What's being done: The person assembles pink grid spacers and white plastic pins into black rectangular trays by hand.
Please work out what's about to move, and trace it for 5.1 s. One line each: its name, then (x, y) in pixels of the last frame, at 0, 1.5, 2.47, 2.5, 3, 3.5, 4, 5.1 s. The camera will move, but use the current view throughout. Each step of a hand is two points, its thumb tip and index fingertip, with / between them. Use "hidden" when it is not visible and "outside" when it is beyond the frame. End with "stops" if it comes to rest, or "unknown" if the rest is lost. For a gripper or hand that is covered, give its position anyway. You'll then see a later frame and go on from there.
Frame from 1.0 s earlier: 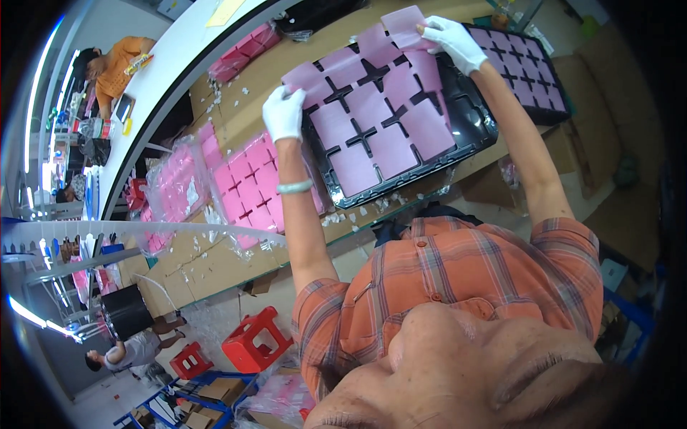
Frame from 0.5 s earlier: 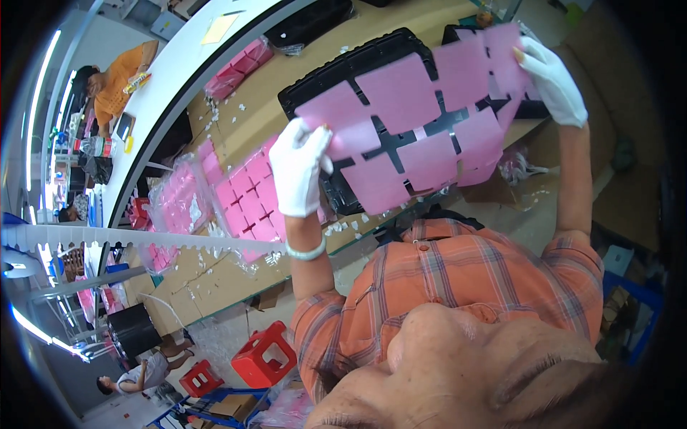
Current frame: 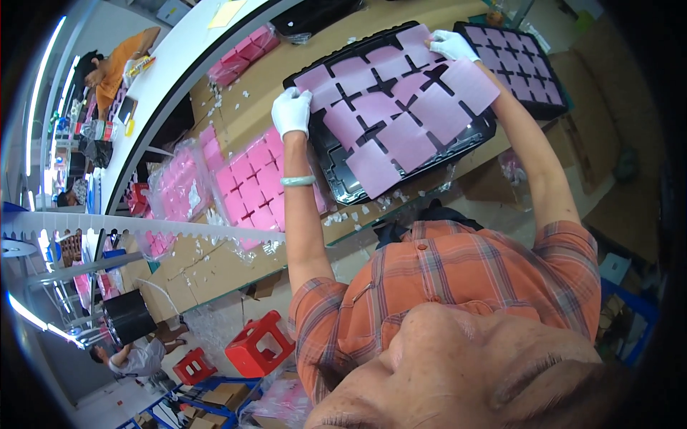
left hand: (307, 94)/(301, 96) (317, 87)/(306, 82) (362, 155)/(356, 136) (353, 157)/(354, 142) (353, 170)/(357, 164) (353, 176)/(355, 167) (355, 174)/(354, 169) (357, 180)/(356, 178)
right hand: (422, 46)/(426, 45) (403, 42)/(409, 42) (462, 78)/(453, 61) (462, 82)/(455, 62) (470, 109)/(468, 79) (467, 101)/(466, 73) (472, 95)/(469, 63) (470, 106)/(455, 101)

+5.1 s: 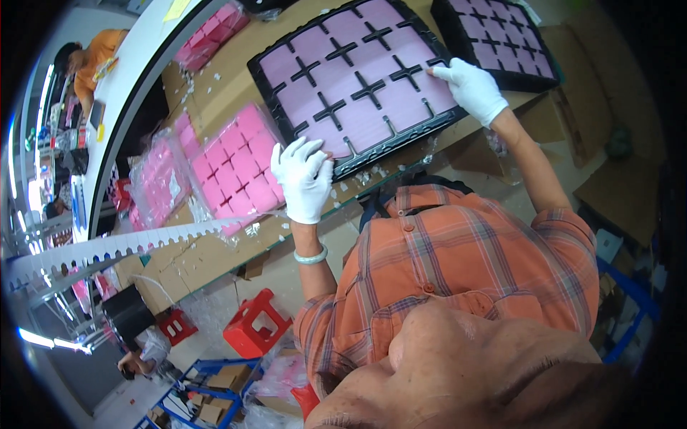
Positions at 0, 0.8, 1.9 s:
left hand: (328, 161)/(326, 159) (286, 81)/(271, 71) (300, 179)/(292, 170)
right hand: (450, 78)/(433, 73) (382, 23)/(390, 13) (474, 87)/(471, 91)

